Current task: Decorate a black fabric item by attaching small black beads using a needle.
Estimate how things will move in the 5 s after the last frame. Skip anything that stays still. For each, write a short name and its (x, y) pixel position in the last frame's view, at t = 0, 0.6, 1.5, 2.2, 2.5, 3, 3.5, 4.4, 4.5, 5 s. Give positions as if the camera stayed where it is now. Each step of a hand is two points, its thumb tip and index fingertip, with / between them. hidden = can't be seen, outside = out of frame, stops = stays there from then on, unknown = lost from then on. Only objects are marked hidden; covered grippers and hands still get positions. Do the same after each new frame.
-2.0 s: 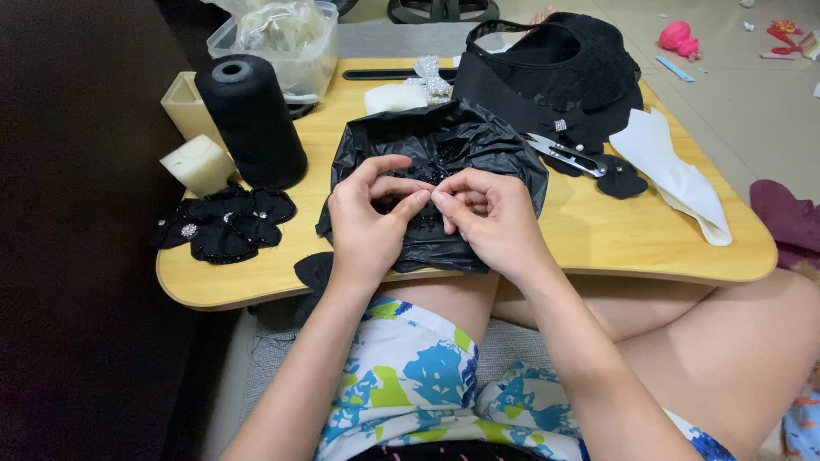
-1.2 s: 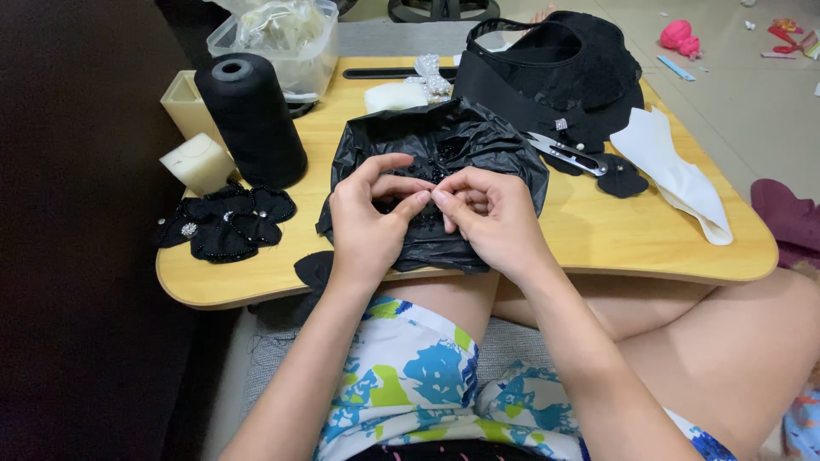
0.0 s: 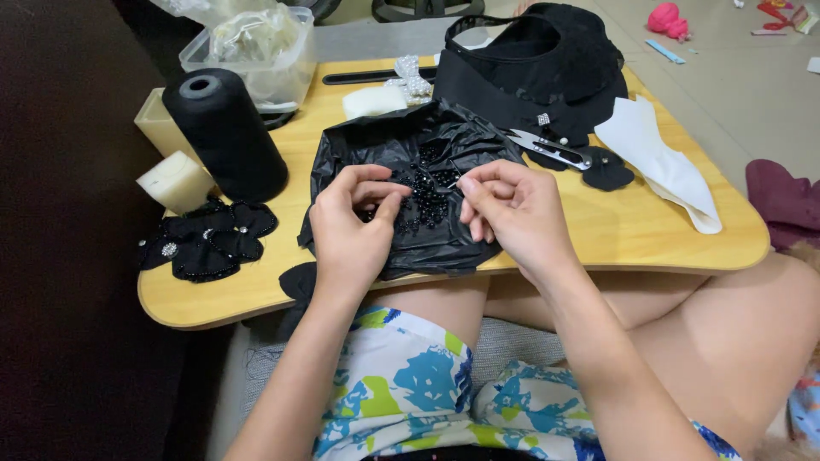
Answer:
left hand: (393, 203)/(392, 180) (431, 196)/(427, 183) (401, 184)/(403, 181) (420, 184)/(415, 183) (405, 197)/(411, 166) (424, 180)/(425, 182) (440, 187)/(431, 170) stops
right hand: (467, 180)/(461, 182) (467, 184)/(460, 189) (466, 184)/(457, 186) (465, 185)/(458, 188) (464, 187)/(457, 187) (467, 184)/(460, 184) (459, 193)/(451, 187) (453, 199)/(442, 191) (455, 200)/(443, 193) (458, 203)/(447, 197)

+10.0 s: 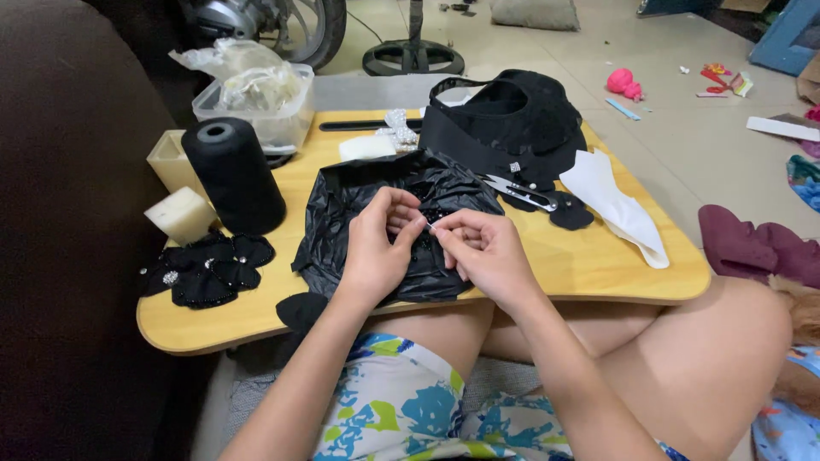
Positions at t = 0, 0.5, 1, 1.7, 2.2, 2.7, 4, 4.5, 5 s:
thin metal sewing needle: (430, 227) (431, 228) (429, 228) (427, 228) (429, 226) (430, 226) (434, 226) (440, 221) (463, 213)
left hand: (420, 222)/(416, 207) (422, 225)/(417, 210) (419, 221)/(416, 207) (419, 220)/(414, 206) (422, 219)/(416, 207) (419, 216)/(414, 206) (425, 219)/(420, 210) (416, 207)/(419, 200) (403, 186)/(404, 178)
right hand: (441, 234)/(431, 229) (442, 236)/(434, 232) (442, 237)/(433, 234) (441, 238)/(432, 234) (440, 235)/(432, 232) (444, 235)/(437, 236) (443, 233)/(435, 232) (448, 224)/(445, 214) (475, 210)/(469, 206)

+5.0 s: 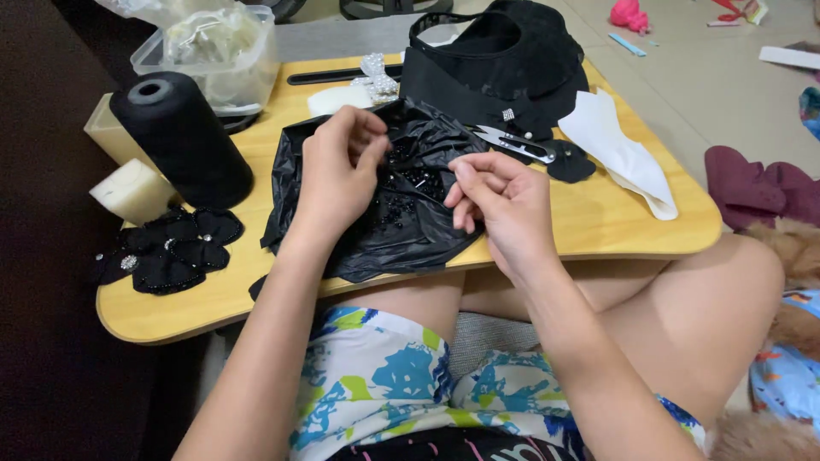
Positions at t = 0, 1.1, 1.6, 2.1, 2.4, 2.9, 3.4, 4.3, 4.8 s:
thin metal sewing needle: (448, 170) (431, 177) (431, 176) (428, 181) stops
left hand: (380, 143)/(380, 133) (403, 195)/(394, 200) (400, 157)/(389, 174) (366, 181)/(357, 184) (397, 193)/(388, 197) (403, 200)/(393, 204) (407, 174)/(398, 168) (419, 179)/(401, 171) (421, 181)/(406, 169)
right hand: (461, 165)/(455, 162) (450, 172)/(445, 170) (447, 173)/(442, 173) (446, 176)/(440, 175) (445, 177)/(440, 177) (444, 177)/(438, 177) (440, 180)/(435, 180) (431, 193)/(425, 189) (434, 190)/(427, 185)

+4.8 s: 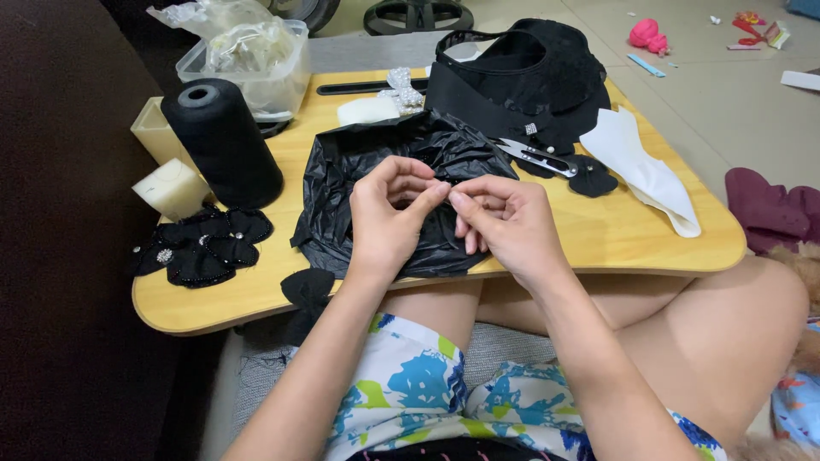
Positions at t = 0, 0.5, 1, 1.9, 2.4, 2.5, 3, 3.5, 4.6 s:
left hand: (444, 189)/(430, 176) (446, 190)/(433, 175) (415, 163)/(410, 150) (385, 199)/(392, 192) (366, 198)/(373, 186) (366, 200)/(373, 189) (380, 200)/(379, 200) (396, 201)/(390, 199) (414, 183)/(411, 182)

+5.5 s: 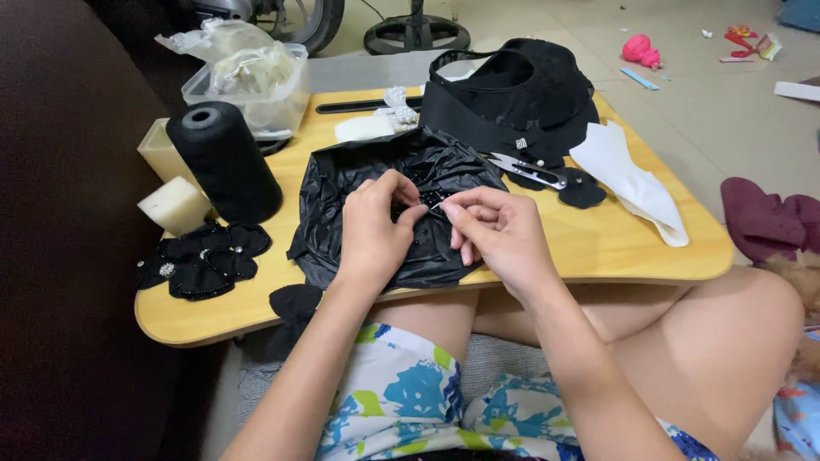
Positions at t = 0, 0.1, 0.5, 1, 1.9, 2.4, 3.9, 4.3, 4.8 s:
left hand: (421, 212)/(412, 203) (420, 211)/(413, 203) (423, 204)/(414, 191) (426, 202)/(416, 189) (432, 214)/(424, 191) (435, 208)/(426, 185) (467, 203)/(445, 174) (470, 204)/(447, 178) (471, 205)/(452, 177)
right hand: (449, 209)/(445, 206) (449, 210)/(443, 207) (446, 211)/(440, 207) (442, 217)/(436, 211) (443, 215)/(436, 208) (443, 208)/(437, 205) (472, 189)/(457, 187) (472, 188)/(457, 189) (474, 189)/(459, 194)

